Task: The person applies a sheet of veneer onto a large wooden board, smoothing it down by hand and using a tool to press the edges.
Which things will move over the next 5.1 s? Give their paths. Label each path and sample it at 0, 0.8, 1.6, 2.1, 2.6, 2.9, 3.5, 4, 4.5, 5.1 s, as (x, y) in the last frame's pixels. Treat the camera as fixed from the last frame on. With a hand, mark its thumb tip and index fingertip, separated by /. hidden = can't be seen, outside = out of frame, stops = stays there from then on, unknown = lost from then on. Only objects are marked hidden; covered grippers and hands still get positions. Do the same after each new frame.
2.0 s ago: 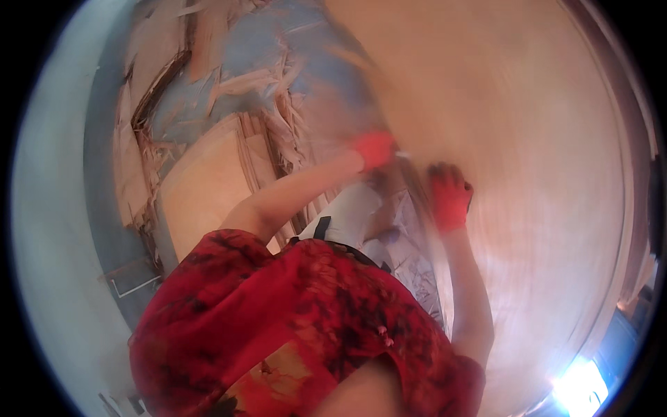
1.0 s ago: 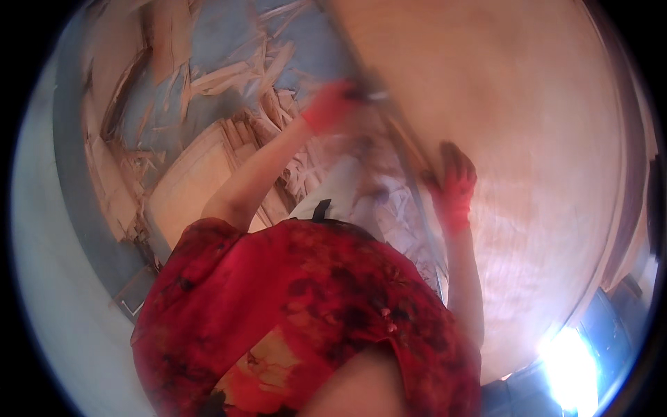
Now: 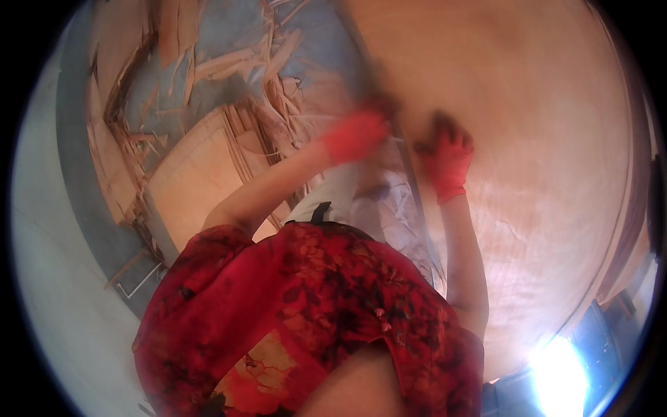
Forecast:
small white tape strip: hidden hidden hidden hidden hidden (409, 177) hidden hidden (445, 194) (448, 195)
left hand: (378, 140)/(386, 133) (380, 115)/(383, 111) (390, 104)/(390, 105) (377, 113)/(378, 111) (350, 138)/(351, 137) (399, 174)/(398, 175) (437, 171)/(433, 173) (416, 178)/(415, 177) (375, 170)/(377, 168) (422, 299)/(430, 298)
right hand: (422, 146)/(440, 113) (411, 130)/(425, 92) (411, 130)/(399, 96) (410, 127)/(397, 103) (441, 157)/(460, 121) (432, 196)/(458, 175) (429, 195)/(447, 172) (426, 194)/(426, 171) (432, 207)/(438, 188) (456, 304)/(475, 312)

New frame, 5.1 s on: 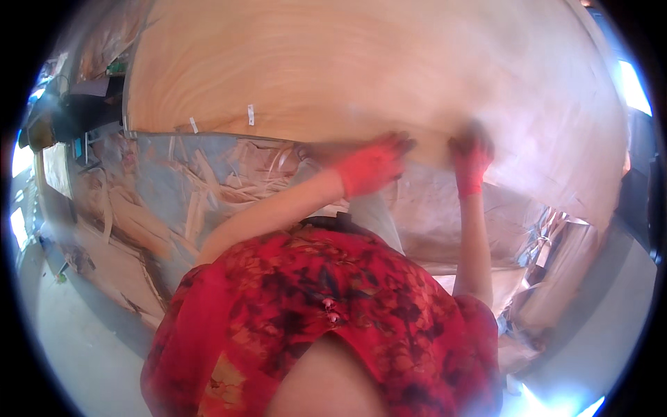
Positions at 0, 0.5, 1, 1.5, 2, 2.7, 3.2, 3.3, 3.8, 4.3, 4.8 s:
left hand: (395, 176)/(398, 167) (406, 170)/(408, 158) (431, 135)/(425, 130) (447, 138)/(433, 131) (436, 129)/(426, 121) (447, 137)/(430, 131) (431, 116)/(422, 106) (421, 107)/(415, 93) (427, 163)/(443, 136) (329, 128)/(331, 101) unknown
right hand: (452, 141)/(474, 121) (449, 136)/(465, 116) (446, 134)/(466, 114) (446, 134)/(465, 114) (444, 134)/(470, 115) (435, 131)/(459, 109) (434, 132)/(458, 110) (438, 133)/(461, 111) (446, 136)/(470, 115) (454, 130)/(471, 106) (415, 91)/(422, 60)

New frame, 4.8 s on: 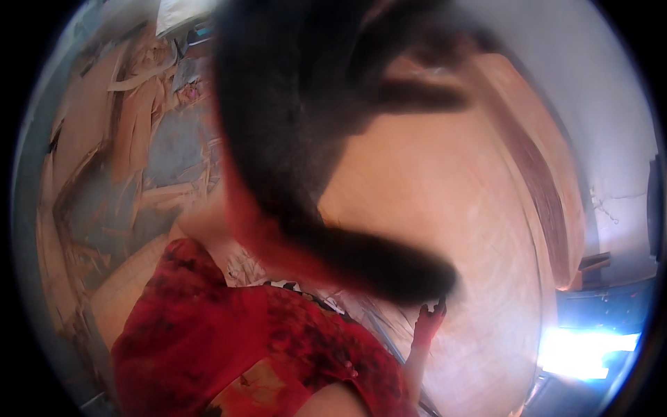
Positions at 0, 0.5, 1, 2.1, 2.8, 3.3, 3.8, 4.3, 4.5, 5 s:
narrow orange veneer offcut: hidden hidden hidden hidden outside outside (383, 42) hidden hidden hidden
left hand: (396, 221)/outside (376, 123)/outside (182, 40)/(189, 2) outside outside (377, 11)/(380, 13) (406, 33)/(406, 37) (419, 47)/(419, 50) (426, 49)/(426, 53) (436, 58)/(436, 61)
right hand: (425, 308)/(443, 296) (409, 272)/(421, 256) (346, 181)/(356, 164) (339, 158)/(349, 165) (372, 66)/(376, 70) (409, 87)/(412, 90) (350, 61)/(345, 64) (355, 55)/(351, 56) (392, 74)/(390, 77) (401, 74)/(399, 78)

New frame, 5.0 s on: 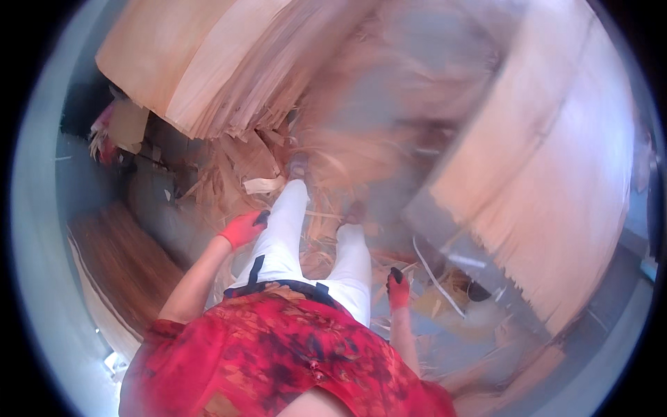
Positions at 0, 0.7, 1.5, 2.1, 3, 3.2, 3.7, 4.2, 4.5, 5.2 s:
rectangular pale veneer sheet: hidden hidden hidden hidden hidden hidden (517, 34) (516, 42) (513, 15) hidden
left hand: (265, 226)/(266, 216) outside outside outside unknown
right hand: (391, 274)/(392, 268) (363, 134)/(369, 132) (451, 6)/(451, 8) outside outside outside (510, 25)/(508, 26) (518, 36)/(513, 35) (509, 7)/(506, 7) unknown

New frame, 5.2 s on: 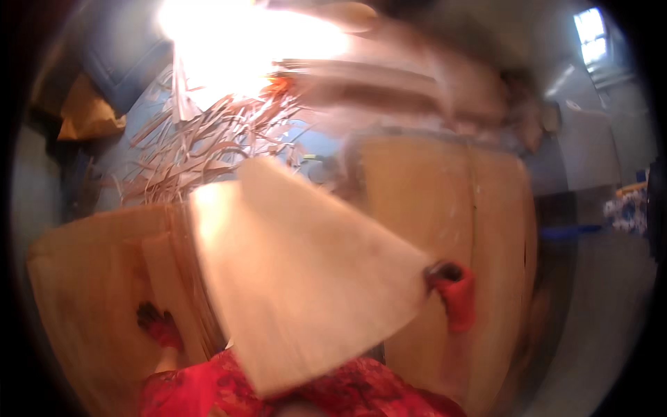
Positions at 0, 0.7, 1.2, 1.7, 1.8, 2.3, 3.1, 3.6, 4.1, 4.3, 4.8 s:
rectangular pale veneer sheet: (302, 273) (446, 256) (449, 239) (449, 239) (449, 239) (449, 239) (449, 239) (455, 242) (442, 342) (439, 364) (437, 405)
yellow and black utility knife: hidden hidden hidden hidden hidden hidden (357, 266) (349, 375) outside outside outside
left hand: (163, 314)/(145, 306) (209, 214)/(204, 217) (208, 154)/(202, 161) (358, 106)/(362, 107) (384, 123)/(389, 122) (400, 144)/(402, 144) (347, 254)/(354, 261) (430, 269)/(445, 252) (419, 360)/(431, 343) (421, 377)/(433, 363) (421, 406)/(432, 396)
right hand: (427, 270)/(430, 272) (443, 306)/(440, 312) (442, 258)/(450, 260) (397, 161)/(411, 160) (393, 163)/(408, 162) (389, 160)/(405, 160) (359, 263)/(368, 267) (361, 386)/(363, 381) outside outside outside

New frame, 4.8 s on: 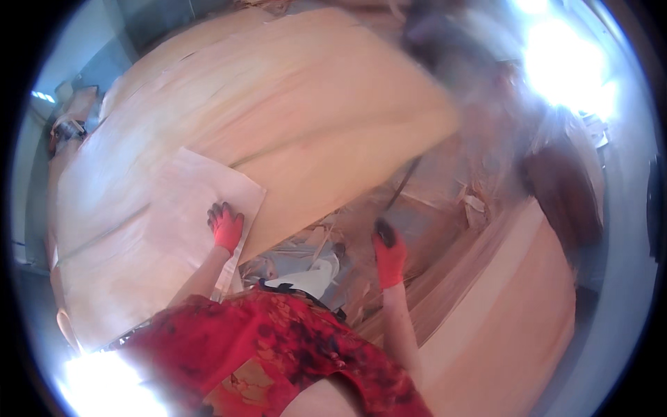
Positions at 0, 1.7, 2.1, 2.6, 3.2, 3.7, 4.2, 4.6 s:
rectangular pale veneer sheet: (204, 214) (224, 168) (290, 128) (415, 66) (425, 62) stops
yellow and black utility knife: (381, 231) (354, 108) (428, 110) hidden hidden hidden hidden hidden
left hand: (240, 215)/(223, 203) (247, 205)/(227, 212) (290, 160)/(272, 174) (377, 94)/(357, 96) (389, 133)/(379, 125) (405, 124)/(398, 110) (410, 92)/(404, 81) (390, 173)/(377, 185)
right hand: (375, 231)/(383, 220) (360, 109)/(351, 99) (432, 115)/(426, 105) (460, 102)/(455, 96) (429, 92)/(421, 80) (429, 99)/(419, 89) (428, 94)/(420, 84) (429, 99)/(421, 90)

